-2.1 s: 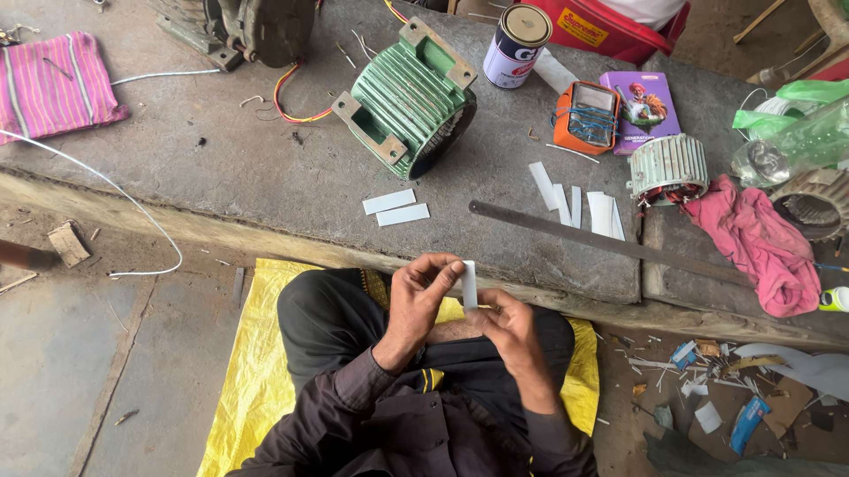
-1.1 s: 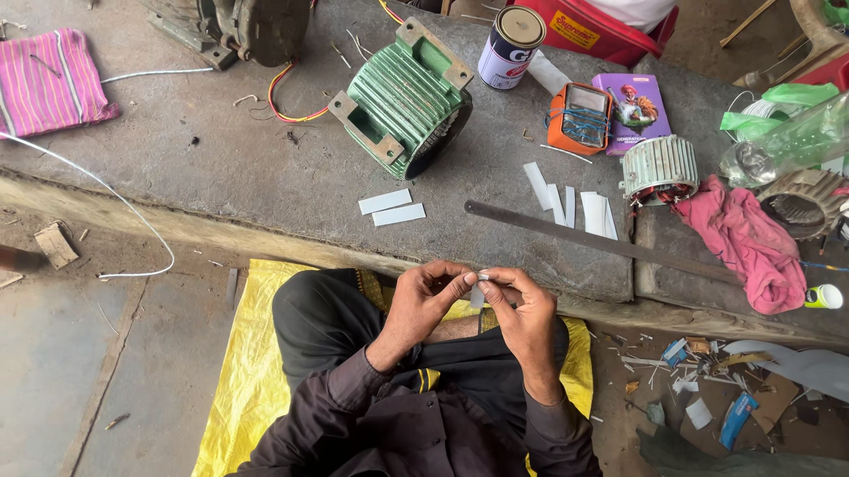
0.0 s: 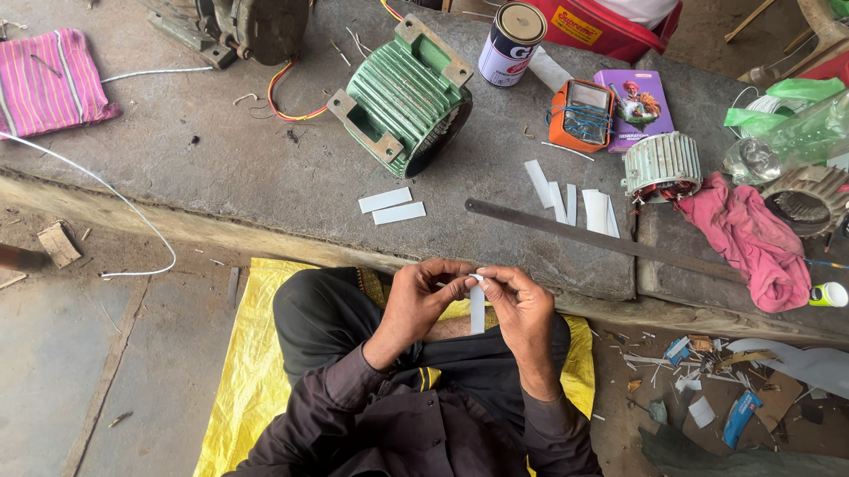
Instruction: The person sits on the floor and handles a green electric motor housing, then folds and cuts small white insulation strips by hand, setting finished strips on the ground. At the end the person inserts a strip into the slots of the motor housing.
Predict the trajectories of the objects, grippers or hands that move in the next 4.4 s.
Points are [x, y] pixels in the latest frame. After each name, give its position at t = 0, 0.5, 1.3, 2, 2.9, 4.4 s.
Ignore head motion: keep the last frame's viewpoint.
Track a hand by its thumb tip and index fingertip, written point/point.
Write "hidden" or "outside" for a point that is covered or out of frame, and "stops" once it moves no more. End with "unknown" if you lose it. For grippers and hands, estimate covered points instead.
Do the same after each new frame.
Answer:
white insulation strip: [478, 305] [481, 303] [483, 304] [460, 287] [428, 234] [433, 239]
long steel ruler: [606, 242] [606, 242] [606, 242] [606, 242] [592, 248] [589, 249]
left hand: [470, 282]/[471, 269] [473, 285]/[472, 270] [478, 286]/[476, 273] [454, 286]/[452, 280] [466, 271]/[451, 238] [458, 279]/[449, 242]
right hand: [482, 283]/[482, 271] [484, 284]/[487, 273] [493, 281]/[495, 273] [469, 288]/[467, 281] [458, 234]/[460, 224] [468, 236]/[467, 232]

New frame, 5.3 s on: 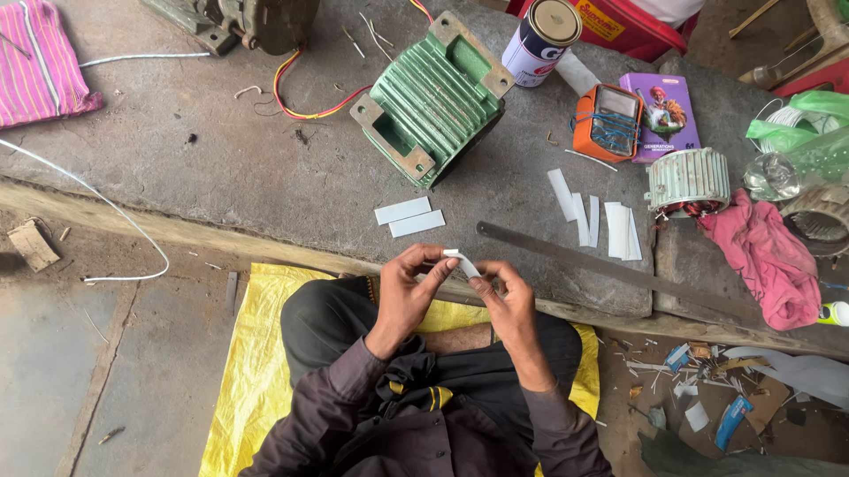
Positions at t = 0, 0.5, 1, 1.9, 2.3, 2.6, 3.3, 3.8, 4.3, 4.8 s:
white insulation strip: [463, 262] [451, 271] [464, 290] [451, 247] [446, 232] hidden hidden hidden [448, 228] [450, 227]
left hand: [453, 265]/[453, 258] [449, 279]/[445, 270] [459, 298]/[461, 286] [459, 241]/[461, 226] [473, 274]/[463, 238] [462, 242]/[462, 238] [468, 243]/[470, 233] [468, 235]/[461, 224] [483, 275]/[471, 239] [481, 280]/[469, 242]
right hand: [473, 281]/[477, 276] [459, 293]/[475, 265] [468, 297]/[471, 293] [480, 240]/[487, 224] [479, 234]/[480, 224] [485, 232]/[489, 219] [470, 251]/[473, 245] [481, 236]/[490, 216] [478, 235]/[478, 225] [480, 234]/[478, 224]

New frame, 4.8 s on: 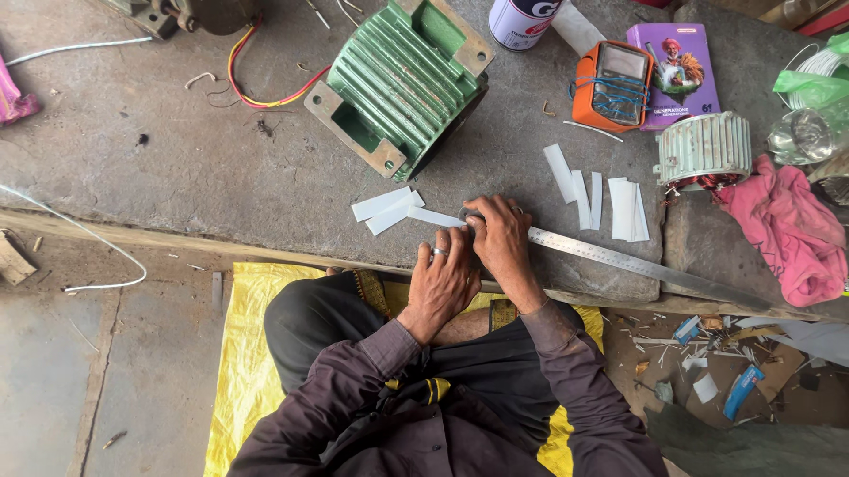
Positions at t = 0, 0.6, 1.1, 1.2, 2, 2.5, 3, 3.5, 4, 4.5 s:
white insulation strip: [435, 217] [435, 215] [434, 217] [434, 217] [419, 212] [420, 220] stops
white insulation strip: [622, 209] [622, 209] [622, 209] [622, 209] [622, 209] [613, 176] [619, 185] [513, 264] [488, 273] [487, 276]
long steel ruler: [617, 260] [617, 267] [621, 262] [623, 262] [635, 250] stops
left hand: [474, 268]/[460, 228] [463, 262]/[453, 219] [459, 266]/[452, 222] [461, 265]/[452, 220] [440, 246]/[433, 207] [438, 286]/[438, 263] [451, 285]/[452, 265] [477, 282]/[475, 252] [486, 284]/[485, 267] [488, 292]/[487, 272]
right hand: [472, 218]/[470, 207] [471, 216]/[469, 204] [472, 226]/[466, 215] [469, 225]/[465, 214] [572, 182]/[589, 173] [607, 165]/[623, 148] [619, 181]/[623, 171] [511, 258]/[509, 248] [491, 282]/[492, 268] [494, 285]/[495, 271]

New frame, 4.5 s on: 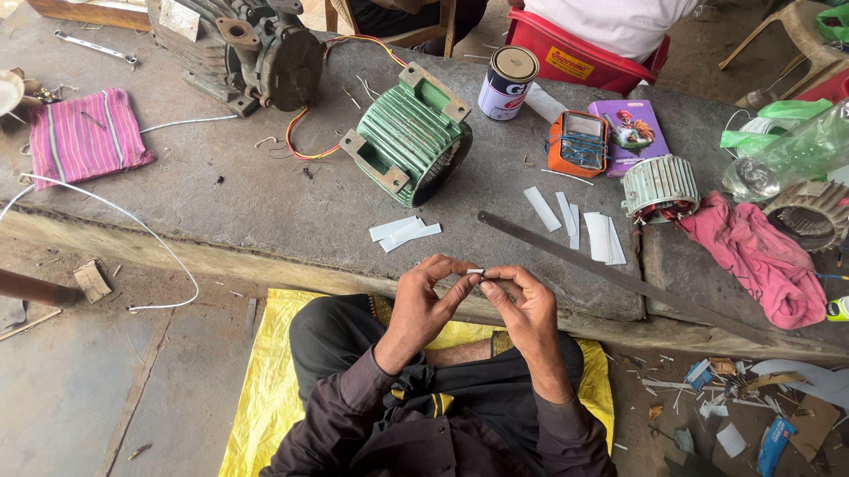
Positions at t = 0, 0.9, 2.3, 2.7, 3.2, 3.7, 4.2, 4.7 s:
white insulation strip: [475, 272] [475, 307] [480, 304] [482, 305] [481, 306] [482, 308] [481, 309] [478, 283]

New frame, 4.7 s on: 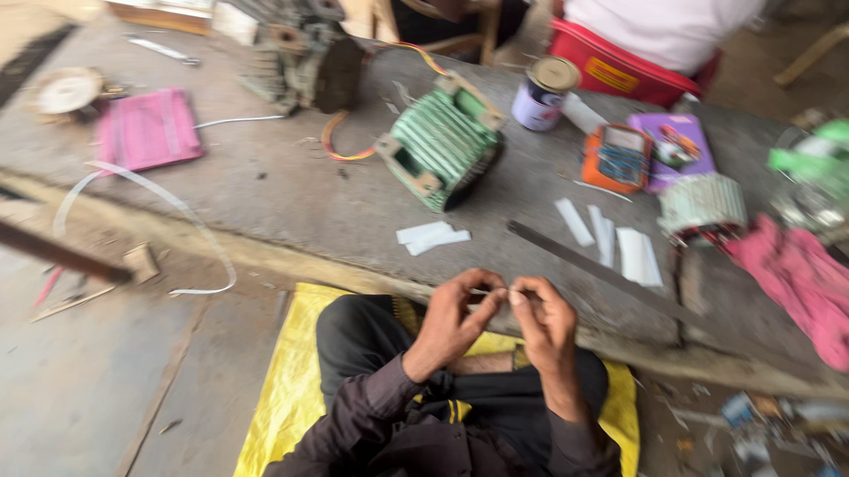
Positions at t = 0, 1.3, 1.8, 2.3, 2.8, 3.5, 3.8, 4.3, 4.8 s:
white insulation strip: [505, 293] [500, 313] [505, 319] [504, 320] [506, 321] [511, 322] [456, 277] [469, 258] [470, 263]
long steel ruler: [646, 295] [646, 295] [646, 295] [646, 295] [646, 295] [646, 295] [646, 295] [651, 300] [639, 312]
left hand: [499, 295]/[500, 288] [495, 292]/[500, 289] [500, 303]/[503, 291] [501, 303]/[503, 292] [504, 303]/[505, 294] [508, 307]/[510, 293] [471, 267]/[470, 258] [489, 279]/[492, 262] [508, 303]/[495, 269]
right hand: [515, 293]/[513, 289] [512, 297]/[514, 286] [514, 303]/[515, 295] [513, 306]/[516, 293] [517, 303]/[519, 293] [525, 302]/[526, 292] [563, 275]/[567, 264] [509, 243]/[520, 228] [502, 267]/[505, 257]

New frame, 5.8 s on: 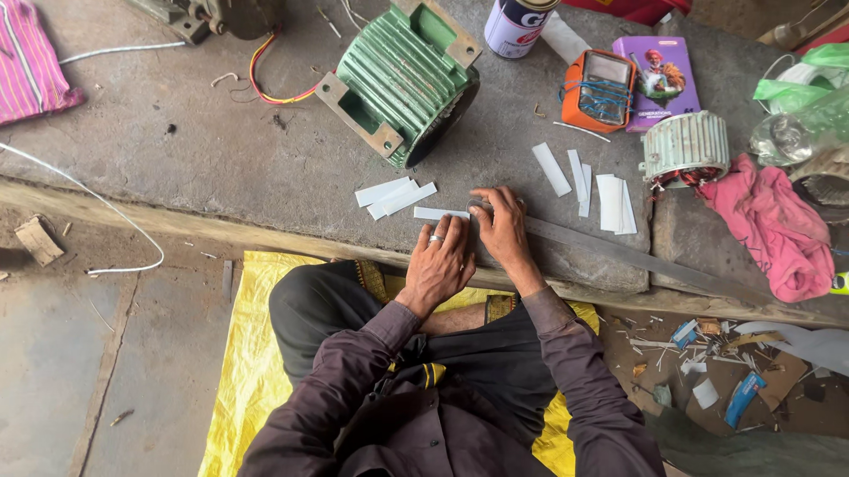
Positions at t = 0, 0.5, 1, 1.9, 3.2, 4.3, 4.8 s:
white insulation strip: [440, 215] [440, 219] [439, 219] [440, 215] [470, 250] [427, 201] [440, 209]
left hand: [472, 256]/[460, 220] [466, 262]/[459, 224] [466, 264]/[457, 228] [467, 261]/[459, 227] [465, 257]/[468, 245] [456, 214]/[464, 201] [485, 256]/[467, 220]
right hand: [471, 206]/[473, 195] [471, 214]/[471, 207] [471, 221]/[470, 215] [468, 218]/[468, 211] [474, 250]/[479, 245] [476, 204]/[478, 190] [476, 210]/[476, 201]

